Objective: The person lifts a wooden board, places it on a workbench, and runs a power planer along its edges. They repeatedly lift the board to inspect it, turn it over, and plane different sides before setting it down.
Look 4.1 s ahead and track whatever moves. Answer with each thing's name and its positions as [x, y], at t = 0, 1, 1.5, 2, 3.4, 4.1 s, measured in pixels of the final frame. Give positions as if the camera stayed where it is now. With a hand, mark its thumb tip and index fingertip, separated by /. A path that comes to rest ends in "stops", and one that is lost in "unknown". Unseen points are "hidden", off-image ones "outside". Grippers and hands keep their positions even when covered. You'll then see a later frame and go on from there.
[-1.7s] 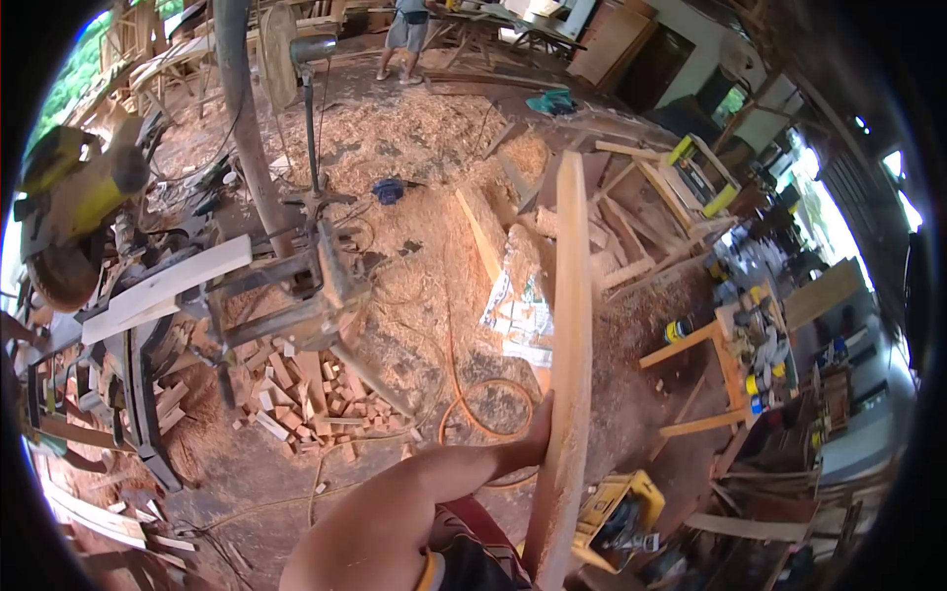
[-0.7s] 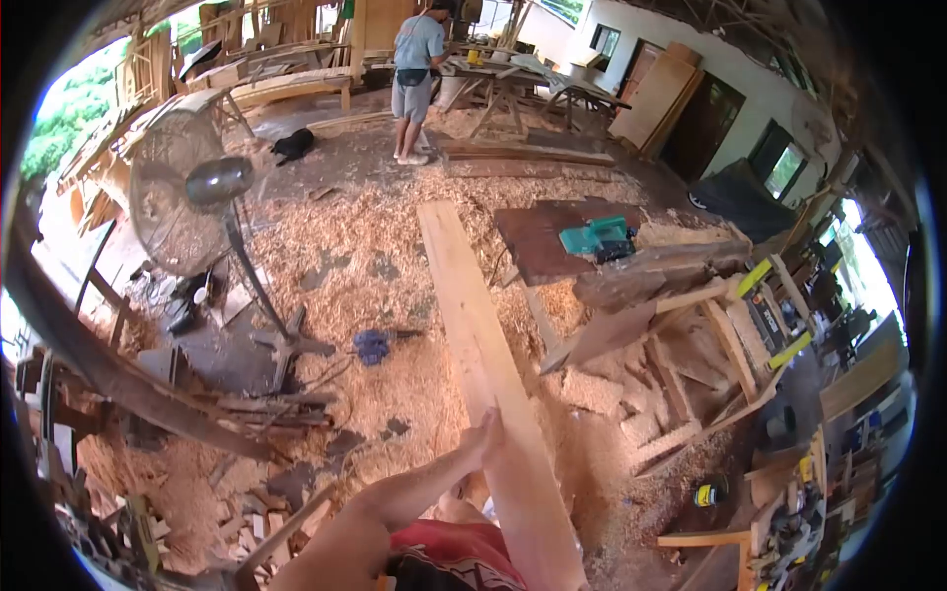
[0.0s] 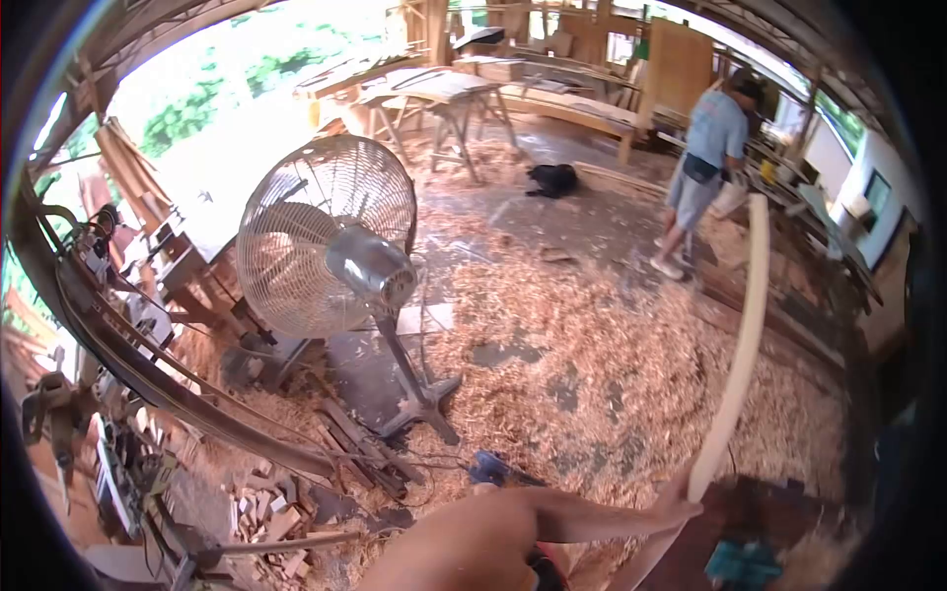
long wooden board: [718, 436] [782, 420] [801, 446] hidden [827, 438] [859, 364]
left hand: [697, 510]/[695, 458] [780, 443]/[780, 424] [797, 457]/[802, 434] unknown
right hand: [630, 579]/[629, 580] [671, 523]/[656, 521] [637, 517]/[627, 540] unknown

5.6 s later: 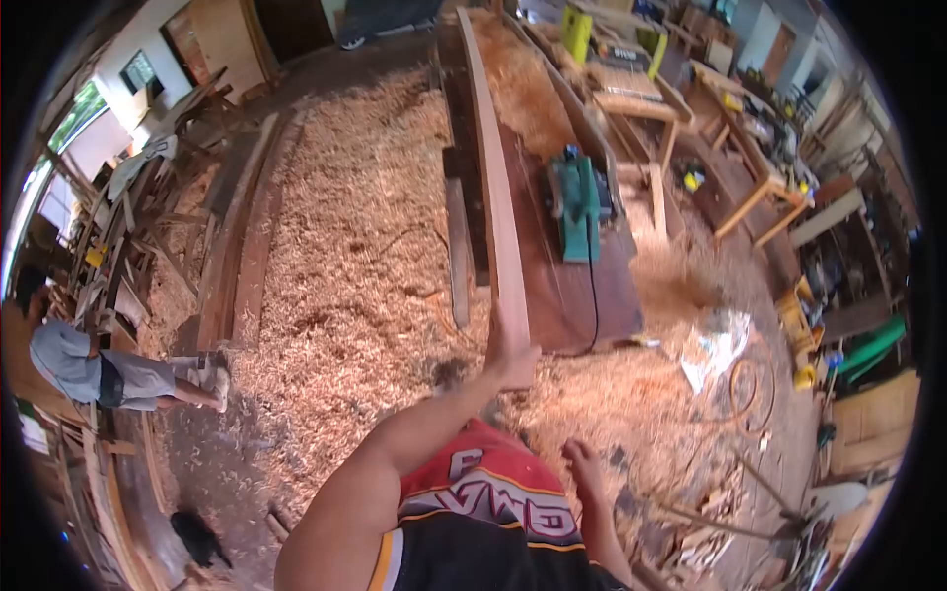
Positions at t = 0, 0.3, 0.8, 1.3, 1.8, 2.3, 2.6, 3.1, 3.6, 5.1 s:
long wooden board: [496, 192] [505, 205] [501, 184] [500, 194] [508, 230] [505, 214] [497, 168] [507, 209] [504, 183] [523, 276]
teal power planer: [579, 204] [579, 204] [579, 204] [577, 237] [591, 421] [527, 376] [512, 240] [535, 345] [519, 253] [496, 145]
left hand: [532, 353]/[513, 322] [540, 317]/[501, 280] [524, 227]/[489, 207] [524, 221]/[492, 202] [528, 224]/[496, 207] [491, 225]/[488, 212] [503, 235]/[502, 221] [495, 156]/[486, 148] [471, 160]/[491, 169] [454, 163]/[479, 171]
right hand: [569, 444]/[566, 442] [590, 402]/[589, 397] [589, 224]/[599, 221] [574, 202]/[578, 206] [585, 446]/[594, 432] [522, 388]/[537, 378] [509, 214]/[518, 217] [548, 338]/[545, 346] [526, 220]/[525, 236] [499, 100]/[497, 124]

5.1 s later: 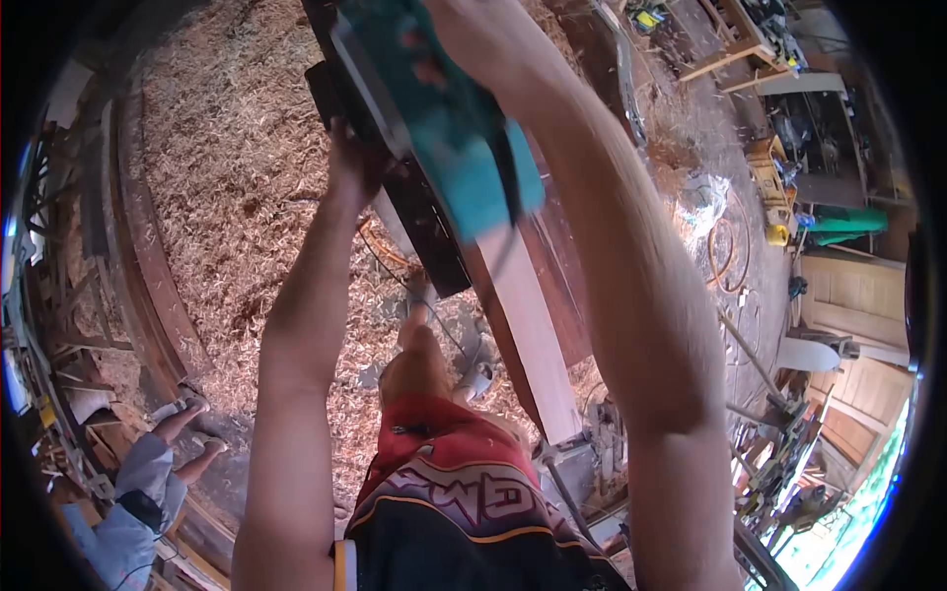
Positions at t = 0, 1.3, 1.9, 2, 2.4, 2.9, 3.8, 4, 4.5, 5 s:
long wooden board: [518, 295] [409, 49] [526, 311] [405, 40] [480, 207] [482, 201] hidden hidden hidden hidden
teal power planer: [436, 111] [497, 211] [448, 94] [504, 222] [627, 482] [642, 334] [627, 292] stops
left hand: [334, 114]/[385, 106] [415, 143]/[406, 115] [418, 134]/[407, 105] [421, 133]/[407, 104] [463, 230]/[445, 212] [566, 396]/[494, 351] unknown
right hand: outside/[424, 43] [537, 207]/[524, 222] outside/[459, 54] [566, 233]/[550, 236] [653, 520]/[650, 510] [673, 372]/[671, 367] unknown

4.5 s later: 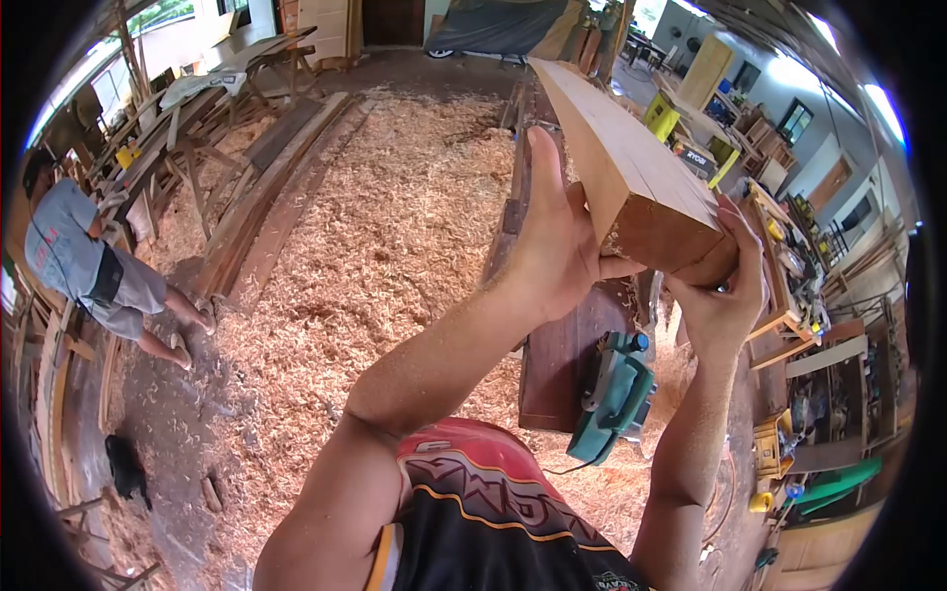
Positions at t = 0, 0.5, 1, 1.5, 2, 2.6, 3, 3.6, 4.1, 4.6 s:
long wooden board: [624, 155] [592, 191] [449, 228] [412, 261] [446, 190] [469, 199] [530, 316] [502, 506] [541, 407] [539, 294]
left hand: [529, 132]/[633, 175] [570, 234]/[592, 253] [362, 433]/[338, 407] [293, 506]/[276, 474] [344, 345]/[331, 337] [261, 416]/[254, 399] [277, 353]/[280, 342] [379, 241]/[390, 237] [510, 184]/[520, 188] [544, 196]/[552, 198]
right hand: [671, 257]/[718, 210] [619, 333]/[649, 290] [433, 386]/[433, 394] [425, 289]/[396, 296] [422, 268]/[389, 272] [449, 214]/[422, 219] [601, 257]/[561, 222] [559, 579]/[566, 553] [548, 541]/[555, 519] outside

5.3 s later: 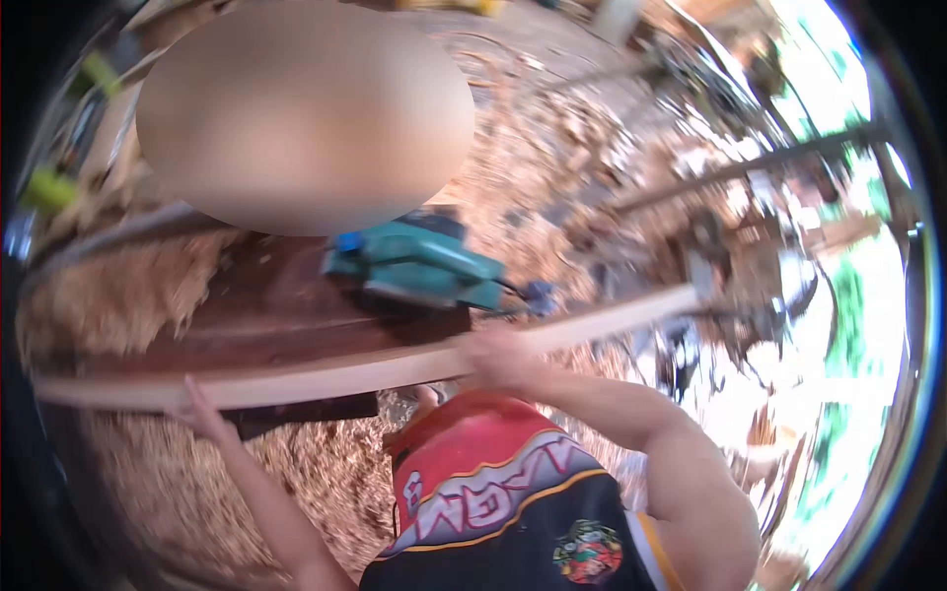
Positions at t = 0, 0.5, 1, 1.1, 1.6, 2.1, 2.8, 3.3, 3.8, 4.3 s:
long wooden board: [370, 372] [323, 387] [318, 403] [380, 395] [413, 381] [360, 391] [333, 393] [322, 383] [264, 413] [345, 387]
teal power planer: [414, 266] [414, 266] [424, 267] [413, 272] [598, 316] [576, 377] [514, 396] [497, 402] [414, 425] [560, 381]
left hand: [188, 376]/[168, 403] [158, 372]/[146, 384] [321, 387]/[309, 397] [373, 394]/[355, 397] [437, 407]/[439, 381] [450, 394]/[452, 380] [444, 398]/[444, 383] [441, 395]/[441, 381] stops
right hand: [466, 371]/[454, 345] [548, 366]/[543, 345] [435, 269]/[422, 235] [427, 279]/[414, 262] [649, 340]/[638, 331] [634, 397]/[620, 385] [564, 414]/[548, 404] [555, 426]/[545, 414] [408, 460]/[420, 440] [641, 399]/[620, 388]

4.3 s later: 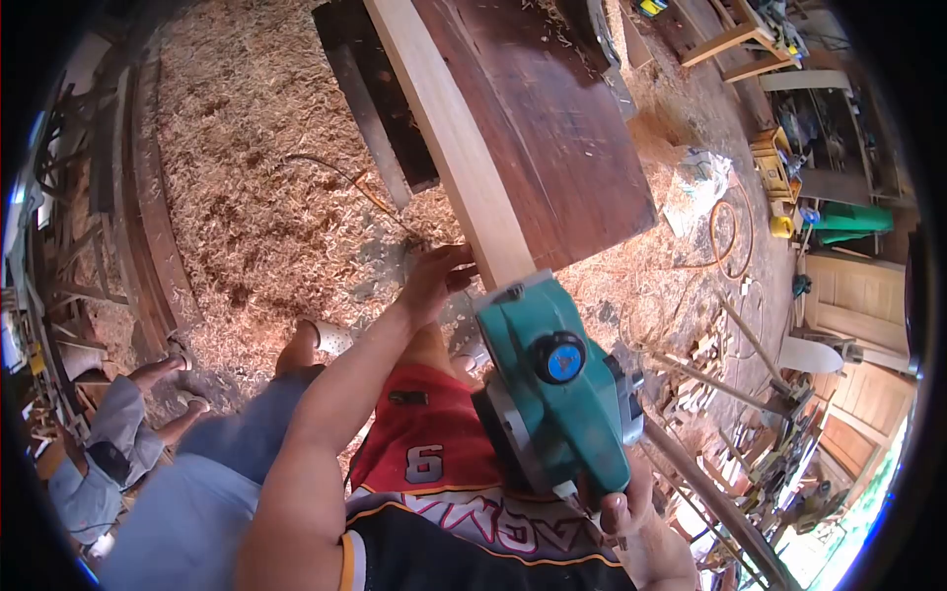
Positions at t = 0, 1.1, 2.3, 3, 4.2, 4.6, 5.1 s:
long wooden board: [447, 133] [447, 131] [390, 10] [391, 10] [28, 379] hidden hidden
teal power planer: [559, 392] [556, 384] [444, 59] [549, 31] [544, 22] stops
left hand: [464, 249]/[478, 250] [466, 249]/[481, 251] [433, 240]/[451, 248] [501, 311]/[518, 316] [331, 545]/[374, 484] unknown
right hand: [609, 501]/[588, 470] [597, 486]/[585, 445] [464, 24]/[462, 48] outside/[557, 0] outside/[484, 520] unknown

